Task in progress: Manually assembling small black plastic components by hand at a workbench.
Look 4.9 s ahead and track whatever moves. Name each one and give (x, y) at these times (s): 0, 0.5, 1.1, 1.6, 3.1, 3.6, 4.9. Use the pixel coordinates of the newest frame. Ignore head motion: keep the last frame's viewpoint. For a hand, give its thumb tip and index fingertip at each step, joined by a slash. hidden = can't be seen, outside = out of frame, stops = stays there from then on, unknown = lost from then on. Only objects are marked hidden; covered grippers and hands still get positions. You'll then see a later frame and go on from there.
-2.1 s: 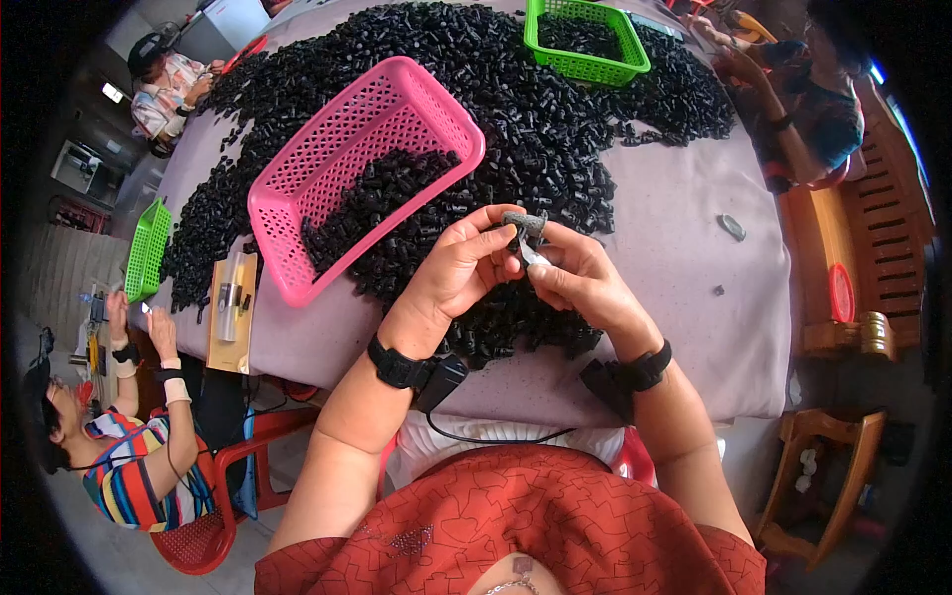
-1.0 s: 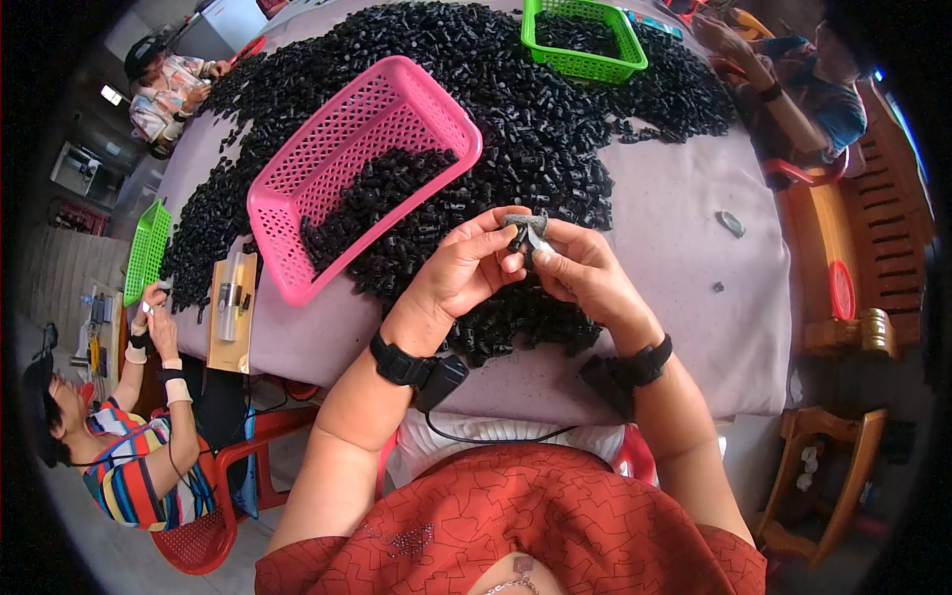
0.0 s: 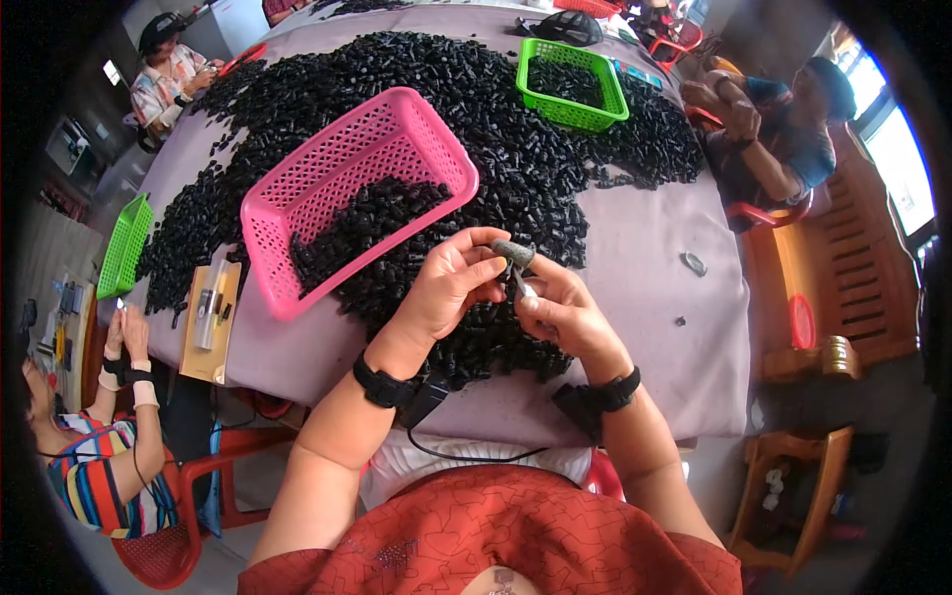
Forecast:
small metal trimming knife: (525, 290) (602, 217) (536, 219) (560, 235) (529, 277) hidden (512, 274)
small black plastic part: hidden hidden hidden (473, 246) (506, 271) (507, 261) (498, 265)
left hand: (500, 259)/(507, 239) (396, 200)/(396, 182) (481, 262)/(473, 217) (480, 254)/(477, 234) (503, 282)/(512, 264) (503, 268)/(511, 260) (486, 251)/(494, 264)
right hand: (523, 301)/(504, 248) (592, 225)/(593, 218) (532, 224)/(532, 215) (555, 248)/(549, 227) (509, 286)/(513, 271) (521, 277)/(522, 266) (515, 282)/(504, 248)

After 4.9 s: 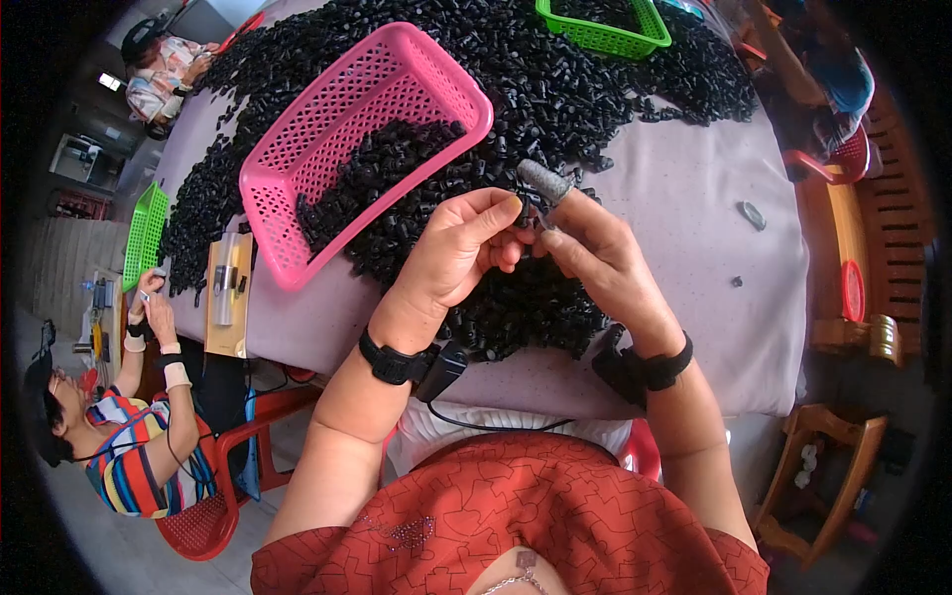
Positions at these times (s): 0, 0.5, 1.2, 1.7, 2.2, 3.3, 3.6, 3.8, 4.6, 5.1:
small metal trimming knife: (541, 225) (540, 233) (540, 234) (542, 232) (546, 216) (571, 220) (570, 221) (568, 228) (548, 244) (549, 246)
left hand: (509, 197)/(521, 212) (512, 198)/(528, 214) (513, 200)/(521, 218) (516, 202)/(528, 218) (509, 198)/(525, 205) (511, 199)/(529, 191) (517, 208)/(534, 191) (511, 199)/(528, 184) (521, 207)/(535, 186) (521, 206)/(537, 186)
right hand: (545, 236)/(532, 193) (544, 249)/(527, 197) (542, 247)/(523, 204) (544, 246)/(526, 208) (552, 226)/(537, 208) (566, 237)/(556, 210) (565, 239)/(555, 209) (563, 243)/(557, 197) (546, 261)/(538, 211) (547, 261)/(536, 211)

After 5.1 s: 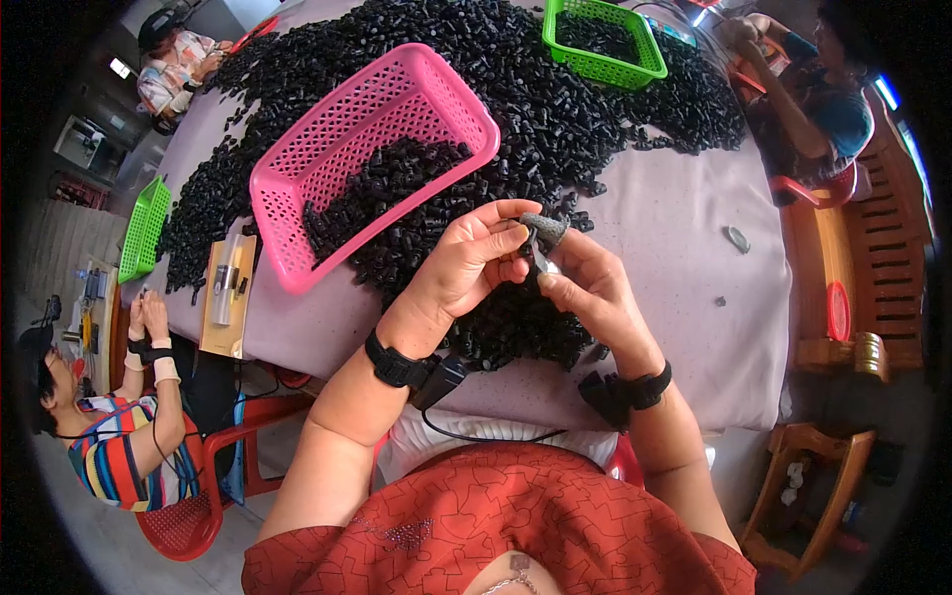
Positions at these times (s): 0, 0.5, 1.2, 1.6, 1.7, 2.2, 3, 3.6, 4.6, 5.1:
small metal trimming knife: (544, 263) (545, 266) (572, 237) (568, 236) (576, 233) (574, 230) stops
small black plastic part: (528, 250) (528, 252) (480, 186) hidden hidden hidden hidden hidden hidden hidden
left hand: (520, 225)/(535, 208) (523, 229)/(538, 209) (466, 195)/(465, 172) (490, 228)/(502, 209) (546, 366)/(577, 336) (539, 565)/(612, 538) (580, 568)/(641, 540) (596, 563)/(662, 533) (561, 526)/(630, 493) (549, 507)/(621, 467)
right hand: (542, 276)/(533, 231) (543, 281)/(534, 233) (565, 250)/(553, 225) (563, 246)/(551, 221) (569, 247)/(558, 220) (570, 240)/(560, 229) (570, 243)/(559, 231) stops

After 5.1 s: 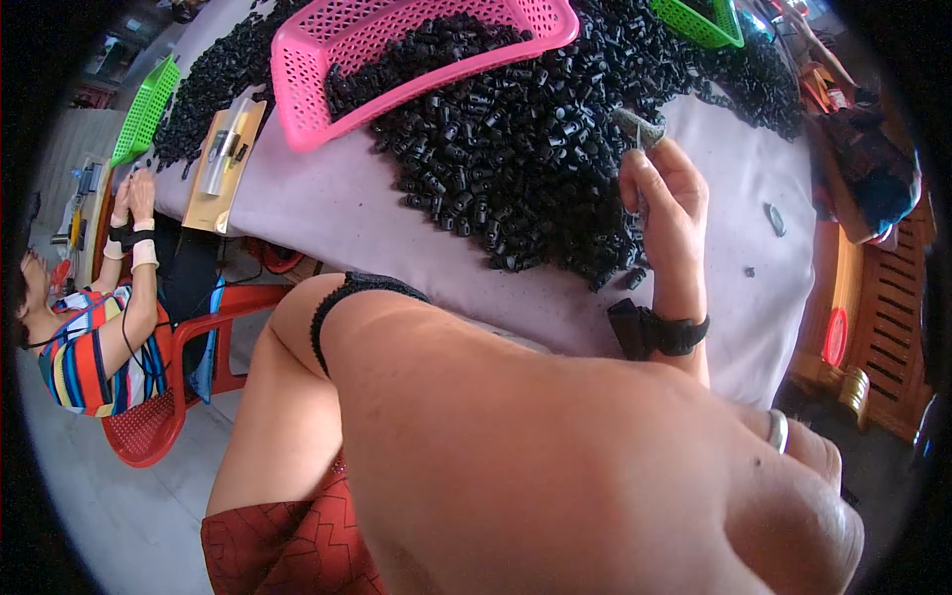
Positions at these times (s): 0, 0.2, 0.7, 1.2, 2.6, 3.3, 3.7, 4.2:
small metal trimming knife: (638, 143) (664, 141) (702, 144) (633, 187) (645, 296) (555, 254) (570, 176) (542, 244)
left hand: (667, 444)/(750, 399) (746, 383)/(795, 342) (677, 272)/(686, 238) (557, 150)/(562, 152) (489, 294)/(509, 267) (458, 224)/(475, 198) (443, 191)/(451, 162) (479, 222)/(489, 197)
right hand: (636, 152)/(627, 150) (673, 150)/(663, 146) (693, 149)/(687, 144) (628, 199)/(607, 160) (643, 308)/(641, 300) (547, 268)/(545, 249) (556, 191)/(546, 173) (537, 254)/(521, 240)

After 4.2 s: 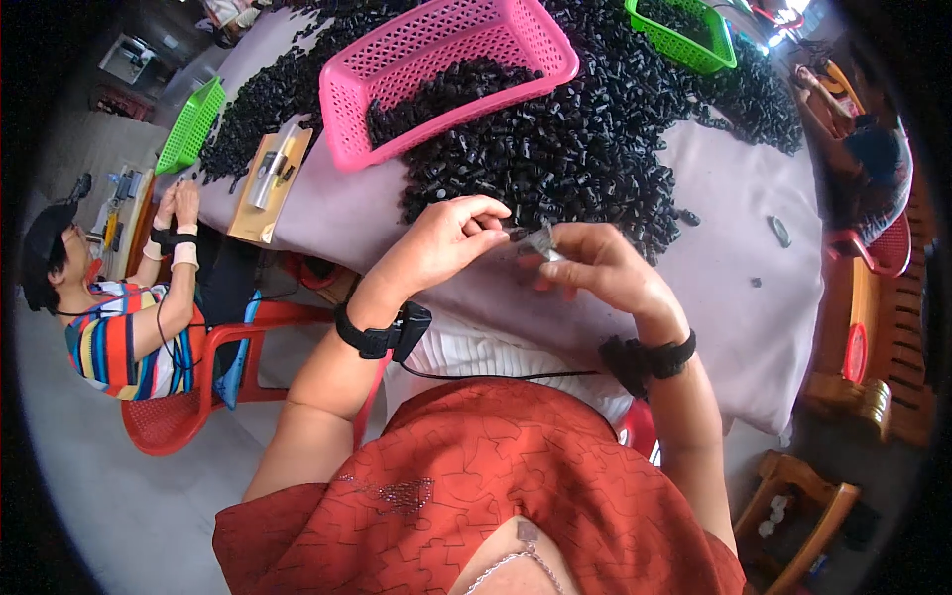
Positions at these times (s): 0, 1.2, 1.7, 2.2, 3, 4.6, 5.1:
small metal trimming knife: (550, 254) (594, 197) (561, 248) (561, 249) (555, 256) (556, 254) (565, 239)
small black plastic part: (513, 232) (519, 195) (524, 216) (531, 224) (534, 238) (523, 236) (503, 223)
left hand: (497, 241)/(506, 219) (516, 200)/(522, 193) (508, 209)/(525, 205) (517, 215)/(532, 205) (520, 225)/(537, 209) (514, 226)/(539, 205) (493, 215)/(512, 204)
right hand: (546, 262)/(532, 253) (589, 205)/(578, 204) (558, 260)/(550, 207) (560, 262)/(546, 212) (553, 269)/(538, 229) (558, 266)/(538, 228) (562, 249)/(550, 229)

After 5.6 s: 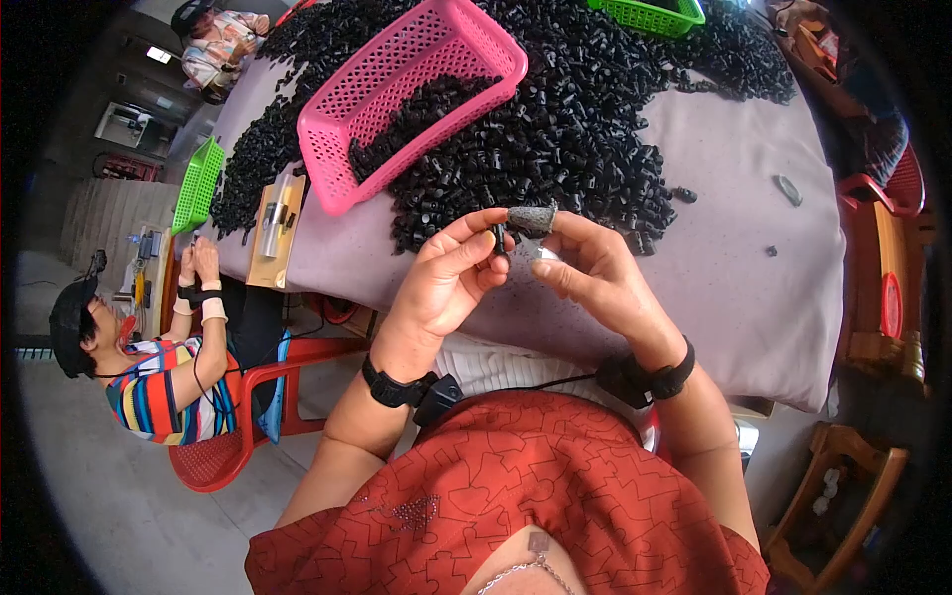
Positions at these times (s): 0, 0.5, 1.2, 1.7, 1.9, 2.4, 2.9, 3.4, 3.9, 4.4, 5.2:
small black plastic part: (500, 239) (510, 247) (511, 251) (511, 252) (517, 255) (510, 252) (508, 253) (508, 252) (507, 254) (510, 253) hidden
left hand: (484, 233)/(502, 212) (497, 235)/(513, 215) (497, 236)/(517, 220) (499, 240)/(517, 220) (501, 244)/(520, 221) (499, 242)/(516, 219) (497, 241)/(520, 217) (496, 241)/(516, 217) (496, 247)/(517, 219) (497, 246)/(517, 220) (422, 192)/(419, 175)
right hand: (536, 265)/(525, 231) (534, 278)/(516, 229) (534, 280)/(516, 230) (535, 283)/(517, 237) (538, 276)/(519, 241) (535, 283)/(516, 244) (533, 278)/(515, 246) (533, 285)/(514, 251) (532, 284)/(514, 252) (531, 280)/(511, 252) (546, 246)/(537, 245)

